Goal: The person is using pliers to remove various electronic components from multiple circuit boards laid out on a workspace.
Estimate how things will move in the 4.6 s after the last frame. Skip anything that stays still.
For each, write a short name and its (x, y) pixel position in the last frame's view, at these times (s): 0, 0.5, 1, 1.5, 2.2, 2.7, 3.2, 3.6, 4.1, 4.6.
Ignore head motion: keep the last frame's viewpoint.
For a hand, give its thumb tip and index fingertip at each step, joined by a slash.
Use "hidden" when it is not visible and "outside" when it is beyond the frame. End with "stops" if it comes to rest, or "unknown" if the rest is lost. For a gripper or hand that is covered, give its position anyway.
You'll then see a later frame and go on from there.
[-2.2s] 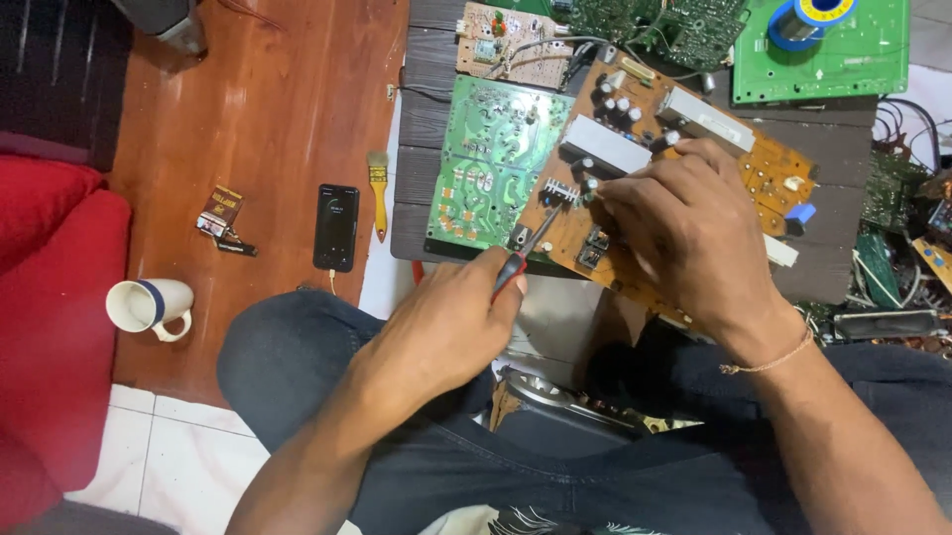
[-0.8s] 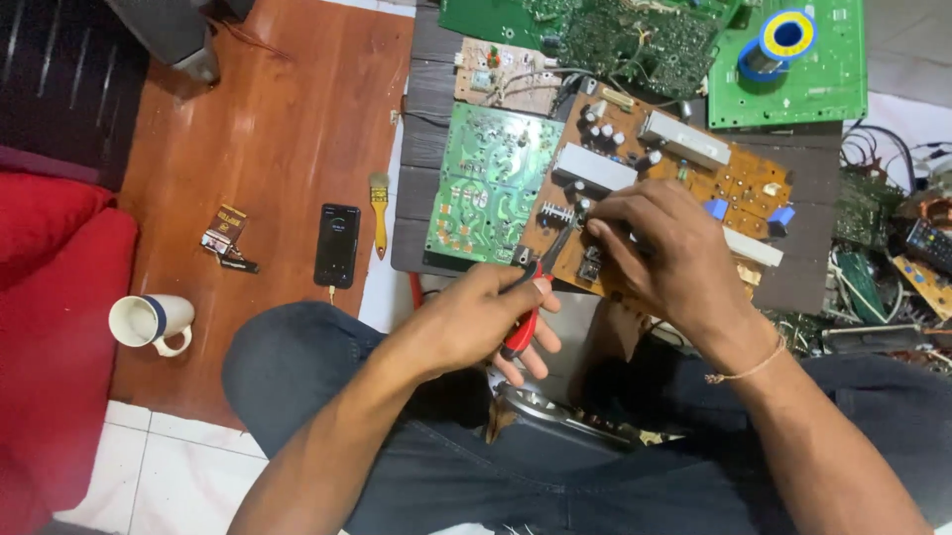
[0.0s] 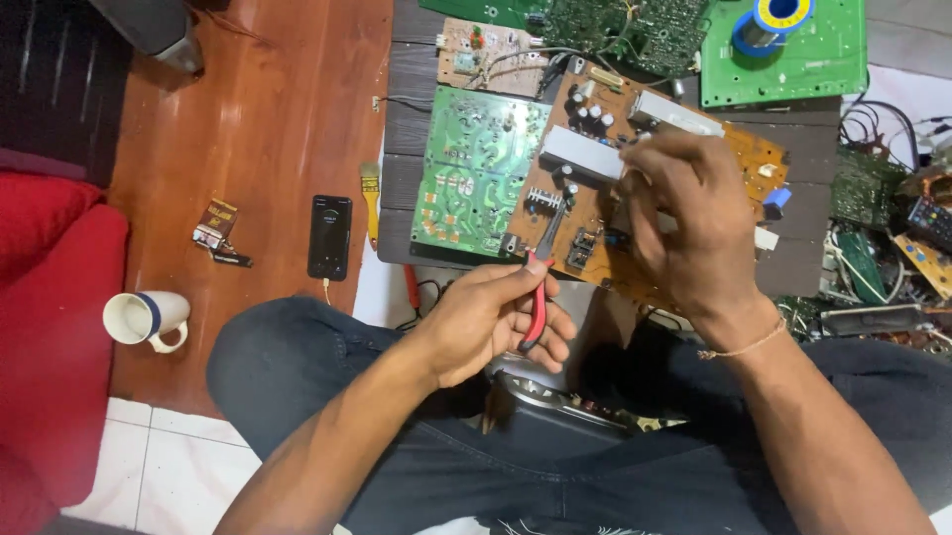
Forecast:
red-handled needle-nose pliers: (541, 254) (538, 250) (527, 244) (526, 241) (530, 244) (546, 245) (554, 252) (552, 254) (551, 261) (558, 255)
left hand: (532, 264)/(550, 296) (530, 260)/(537, 287) (526, 261)/(527, 298) (527, 265)/(502, 305) (526, 249)/(525, 290) (539, 252)/(538, 290) (538, 257)/(538, 298) (537, 265)/(552, 306) (544, 271)/(590, 294) (546, 266)/(590, 290)
right hand: (632, 178)/(629, 152) (628, 180)/(609, 130) (613, 173)/(596, 133) (622, 178)/(596, 133) (623, 178)/(592, 136) (619, 173)/(594, 136) (606, 177)/(587, 137) stops

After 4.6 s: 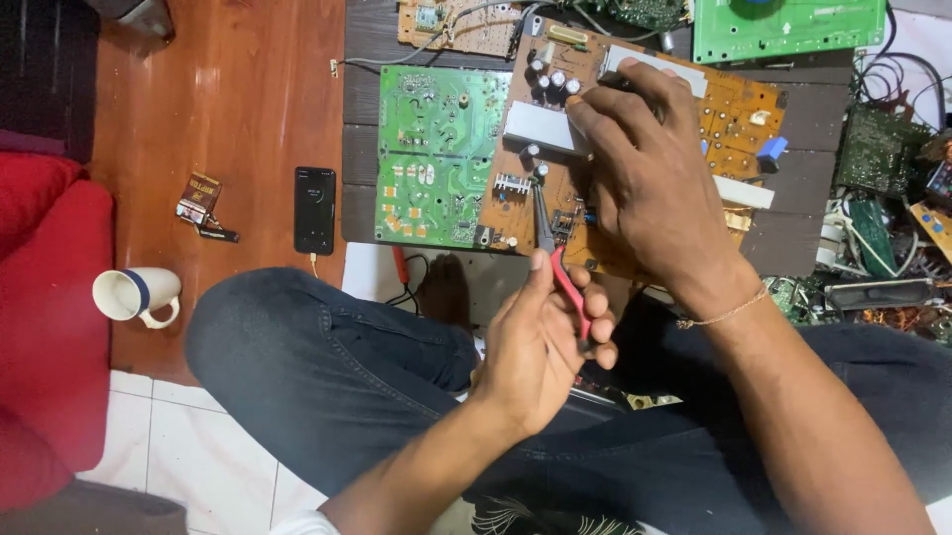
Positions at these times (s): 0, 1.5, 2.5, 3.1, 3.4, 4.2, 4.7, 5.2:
red-handled needle-nose pliers: (546, 242) (508, 246) (513, 246) (515, 245) (513, 246) (499, 239) (505, 240) (510, 243)
left hand: (532, 255)/(581, 280) (515, 274)/(512, 290) (513, 258)/(511, 286) (506, 256)/(499, 286) (508, 260)/(553, 289) (500, 284)/(476, 262) (510, 262)/(502, 276) (491, 248)/(507, 279)

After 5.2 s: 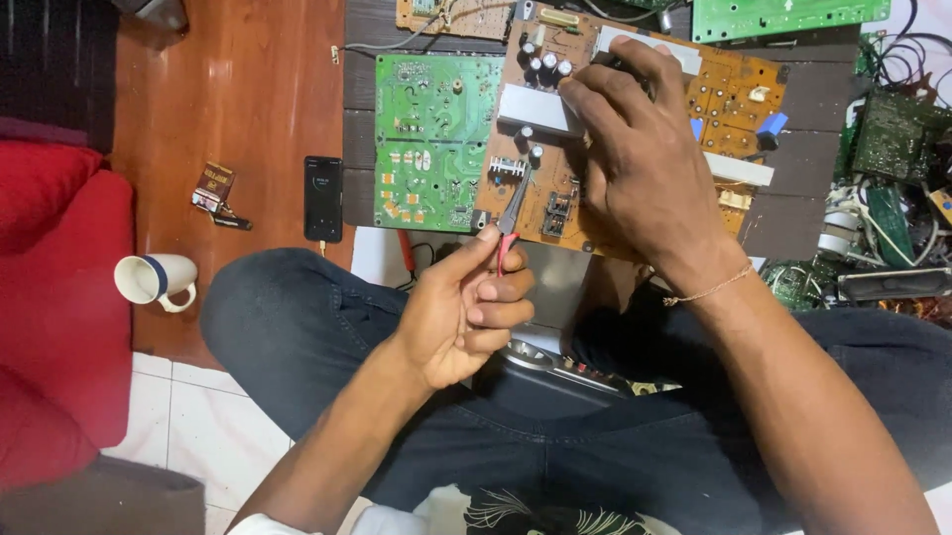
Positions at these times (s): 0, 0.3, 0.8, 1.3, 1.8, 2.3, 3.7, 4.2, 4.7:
red-handled needle-nose pliers: (506, 226) (523, 268) (524, 271) (517, 278) (530, 246) (530, 242) (428, 186) (424, 189) (457, 195)
small green component: (533, 163) (544, 173) (564, 191) (549, 210) (585, 185) (589, 173) hidden hidden hidden
left hand: (487, 231)/(502, 261) (512, 247)/(501, 298) (497, 275)/(517, 317) (491, 283)/(523, 326) (515, 268)/(526, 303) (516, 267)/(526, 296) (418, 207)/(408, 189) (415, 210)/(407, 189) (455, 228)/(442, 177)
right hand: (600, 138)/(564, 87) (599, 148)/(560, 82) (582, 129)/(558, 88) (579, 181)/(569, 157) (597, 200)/(594, 175) (594, 196)/(607, 184) (628, 160)/(627, 145) (669, 129)/(668, 119) (556, 167)/(582, 87)

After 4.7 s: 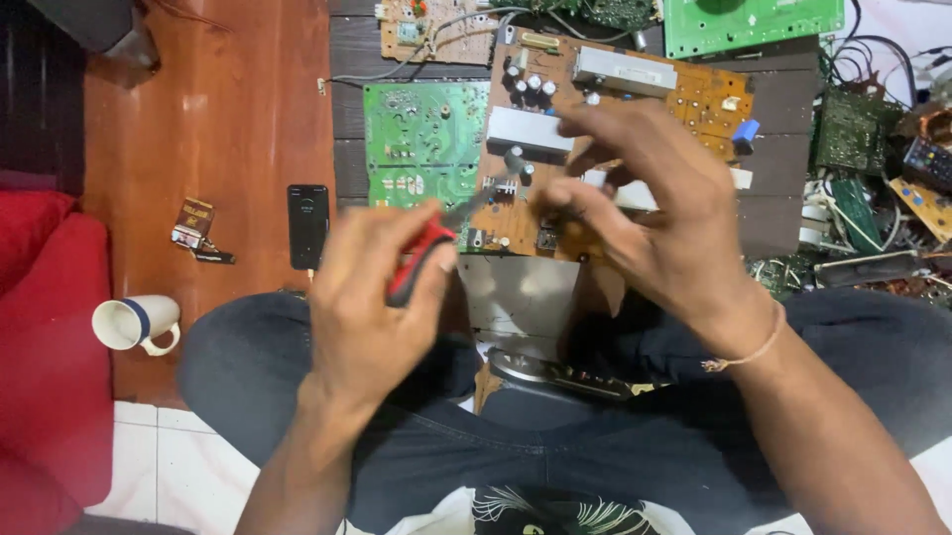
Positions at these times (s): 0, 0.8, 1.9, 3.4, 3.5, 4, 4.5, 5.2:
red-handled needle-nose pliers: (449, 221) (404, 216) (564, 308) (597, 321) (599, 318) (594, 312) stops
large brown circuit board with heatsinks: (607, 149) (607, 149) (622, 157) stops
left hand: (448, 253)/(434, 205) (396, 245)/(411, 225) (554, 344)/(582, 333) (591, 351)/(610, 336) (592, 348)/(610, 330) (584, 337)/(609, 323) (586, 342)/(610, 327) (587, 344)/(596, 315)
right hand: (543, 189)/(564, 114) (491, 152)/(473, 139) (626, 174)/(651, 130) (589, 197)/(623, 161) (586, 197)/(623, 164) (604, 206)/(618, 164) (604, 207)/(621, 170) (596, 209)/(618, 174)

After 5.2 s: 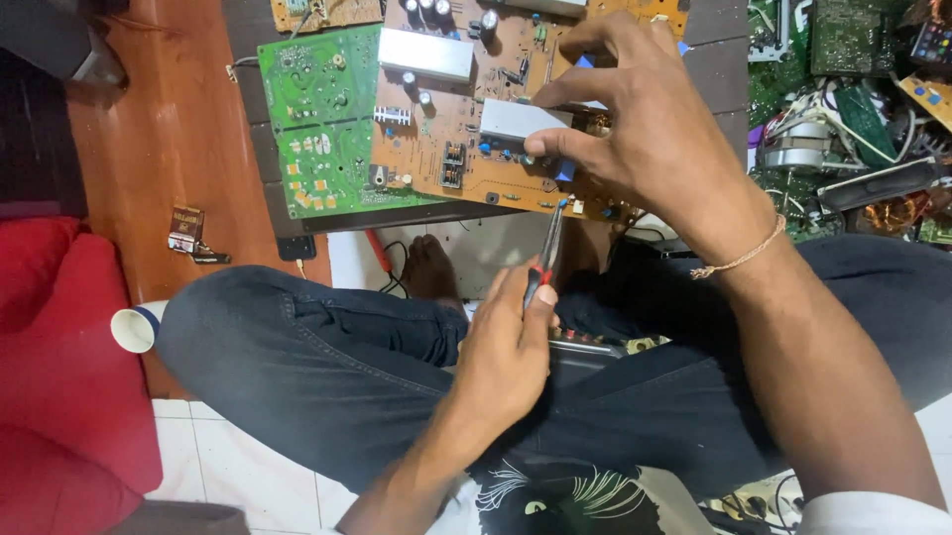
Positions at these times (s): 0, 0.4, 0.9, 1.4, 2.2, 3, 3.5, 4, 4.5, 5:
red-handled needle-nose pliers: (546, 263) (548, 261) (550, 261) (547, 256) (538, 231) (531, 262) (533, 255) (557, 241) (442, 244) (339, 174)
small blue component: (562, 204) (560, 202) (558, 200) (565, 196) hidden (551, 199) (548, 198) (499, 189) (444, 179) (321, 103)
left hand: (543, 297)/(553, 266) (554, 288)/(560, 256) (559, 279)/(565, 250) (550, 273)/(573, 252) (531, 246)/(567, 236) (535, 287)/(557, 266) (527, 269)/(557, 262) (554, 254)/(588, 250) (445, 264)/(477, 249) (323, 190)/(374, 167)
right hand: (527, 153)/(546, 112) (528, 151)/(547, 110) (525, 141)/(548, 105) (542, 140)/(550, 103) (534, 139)/(550, 98) (528, 141)/(541, 97) (525, 140)/(538, 99) (517, 147)/(531, 105) (541, 145)/(554, 92) (534, 151)/(545, 96)

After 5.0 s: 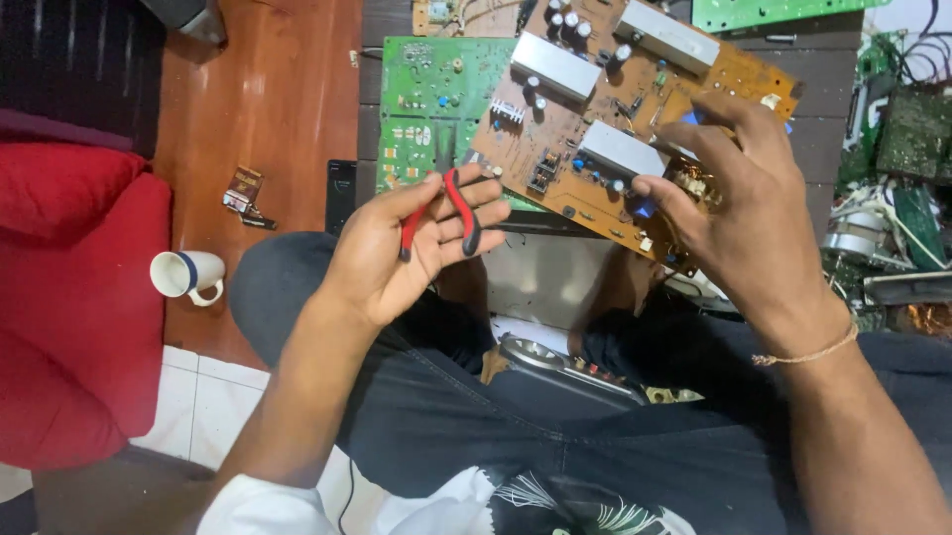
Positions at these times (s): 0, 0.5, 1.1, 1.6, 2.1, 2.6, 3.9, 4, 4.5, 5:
red-handled needle-nose pliers: (443, 168) (583, 301) (595, 290) (590, 289) (589, 288) (588, 290) (593, 288) (590, 287) (572, 240) (575, 224)
large brown circuit board with heatsinks: (632, 116) (650, 123) (641, 116) (643, 116) (646, 116) (644, 115) (641, 118) (644, 117) (655, 111) (655, 112)
left hand: (428, 180)/(475, 169) (579, 321)/(606, 314) (592, 309)/(616, 308) (588, 307)/(612, 304) (589, 307)/(613, 303) (586, 307)/(613, 306) (594, 312)/(615, 306) (589, 308)/(612, 300) (569, 260)/(598, 247) (569, 240)/(601, 238)
right hand: (638, 185)/(662, 136) (729, 145)/(787, 93) (742, 154)/(800, 105) (746, 146)/(796, 110) (734, 152)/(779, 115) (735, 149)/(777, 115) (709, 155)/(740, 120) (707, 157)/(737, 118) (674, 166)/(699, 119) (673, 163)/(696, 114)

